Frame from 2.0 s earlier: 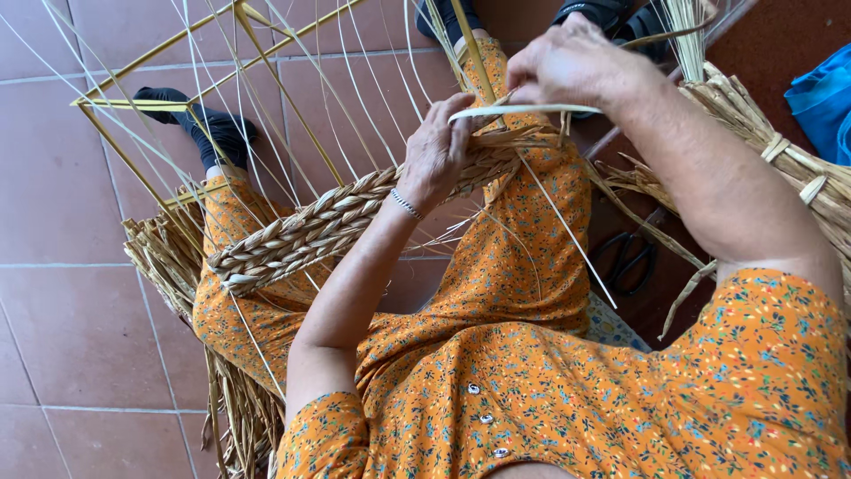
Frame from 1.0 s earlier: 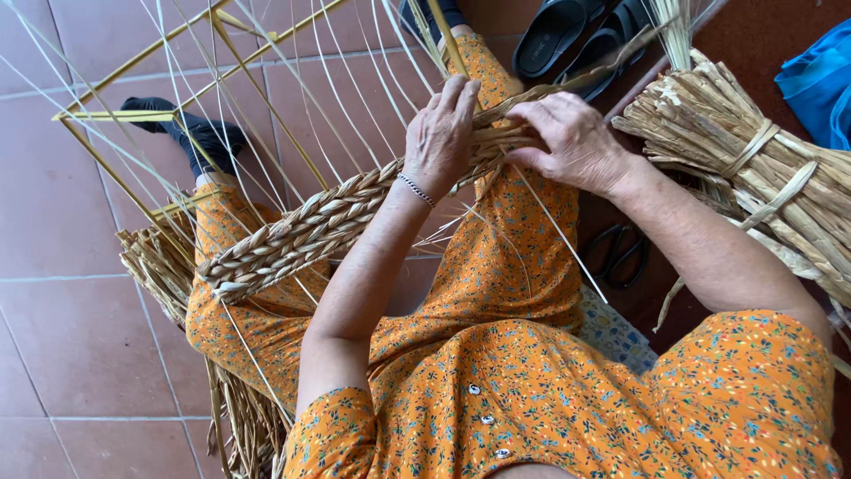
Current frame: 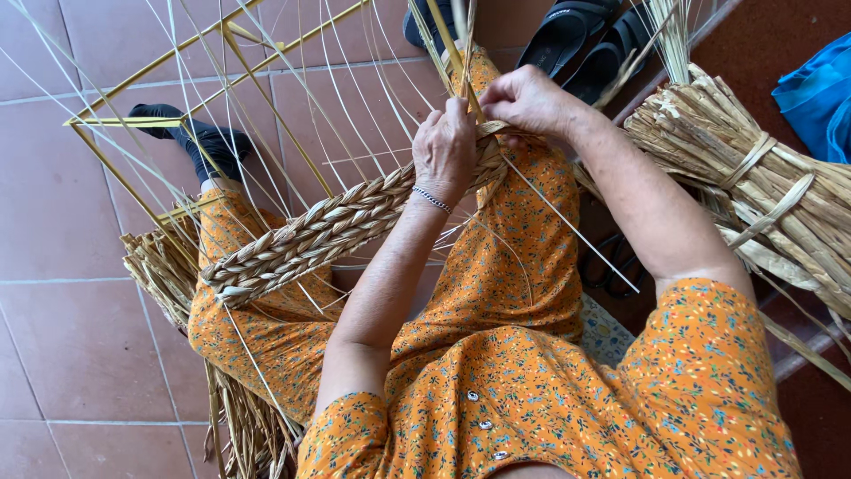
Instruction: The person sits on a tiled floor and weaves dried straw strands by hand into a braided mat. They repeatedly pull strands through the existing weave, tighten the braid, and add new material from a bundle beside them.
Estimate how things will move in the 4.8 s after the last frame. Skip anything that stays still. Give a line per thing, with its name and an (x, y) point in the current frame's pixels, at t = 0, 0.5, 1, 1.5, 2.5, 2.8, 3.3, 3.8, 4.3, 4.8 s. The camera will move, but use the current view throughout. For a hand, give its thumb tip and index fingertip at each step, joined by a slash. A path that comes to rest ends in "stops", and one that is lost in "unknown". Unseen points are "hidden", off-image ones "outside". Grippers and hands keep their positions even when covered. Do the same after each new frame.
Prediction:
dried straw weaving strand: (605, 96) (445, 68) (525, 45) (507, 62) (459, 208) (502, 217) (487, 227) (494, 231) (360, 90) (371, 71)
left hand: (473, 112)/(464, 111) (493, 127)/(474, 127) (423, 194)/(422, 186) (481, 151)/(458, 106) (477, 167)/(485, 152) (460, 146)/(477, 118) (466, 88)/(425, 48) (402, 182)/(423, 183) (430, 226)/(442, 214) (422, 95)/(422, 105)
right hand: (483, 102)/(479, 99) (480, 93)/(464, 82) (570, 38)/(554, 51) (482, 87)/(480, 100) (494, 110)/(495, 107) (481, 92)/(473, 92) (475, 93)/(461, 97) (495, 110)/(483, 93) (462, 116)/(459, 107) (462, 120)/(461, 110)

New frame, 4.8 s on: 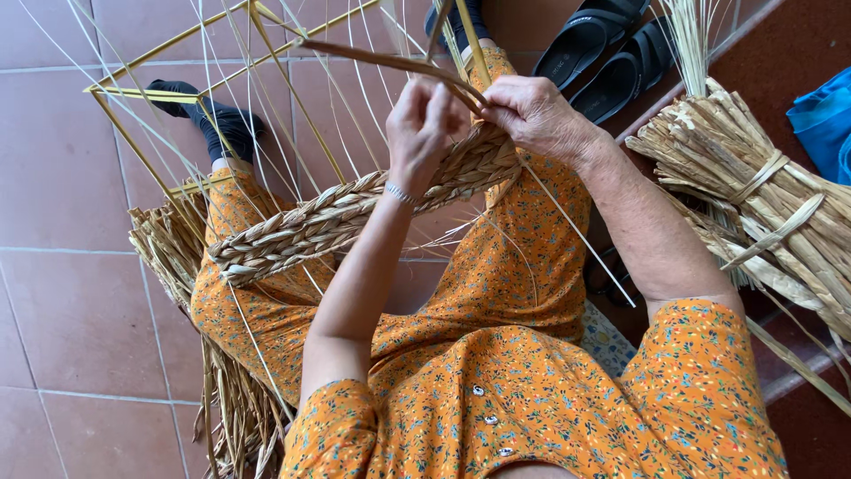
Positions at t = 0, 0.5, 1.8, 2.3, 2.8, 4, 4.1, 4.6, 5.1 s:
braided straw weave on yellow wire frame: (362, 209) (356, 206) (423, 175) (434, 170) (405, 184) (354, 209) (352, 207) (366, 201) (356, 207)
dried straw weaving strand: (392, 61) (362, 78) (523, 169) (528, 171) (499, 176) hidden hidden hidden hidden
long dried straw strand: hidden hidden (157, 296) (176, 290) (170, 202) (366, 186) (341, 201) (394, 161) (479, 135)
left hand: (441, 89)/(440, 99) (424, 144)/(421, 115) (168, 272)/(168, 271) (193, 277)/(198, 280) (189, 231)/(183, 221) (322, 257)/(311, 250) (301, 262)/(297, 257) (304, 230)/(293, 214) (474, 136)/(468, 131)
right hand: (479, 117)/(478, 106) (474, 122)/(467, 117) (547, 81)/(549, 69) (552, 77)/(555, 67) (524, 90)/(534, 68) (410, 208)/(411, 207) (396, 235)/(395, 231) (490, 115)/(489, 104) (496, 134)/(499, 127)

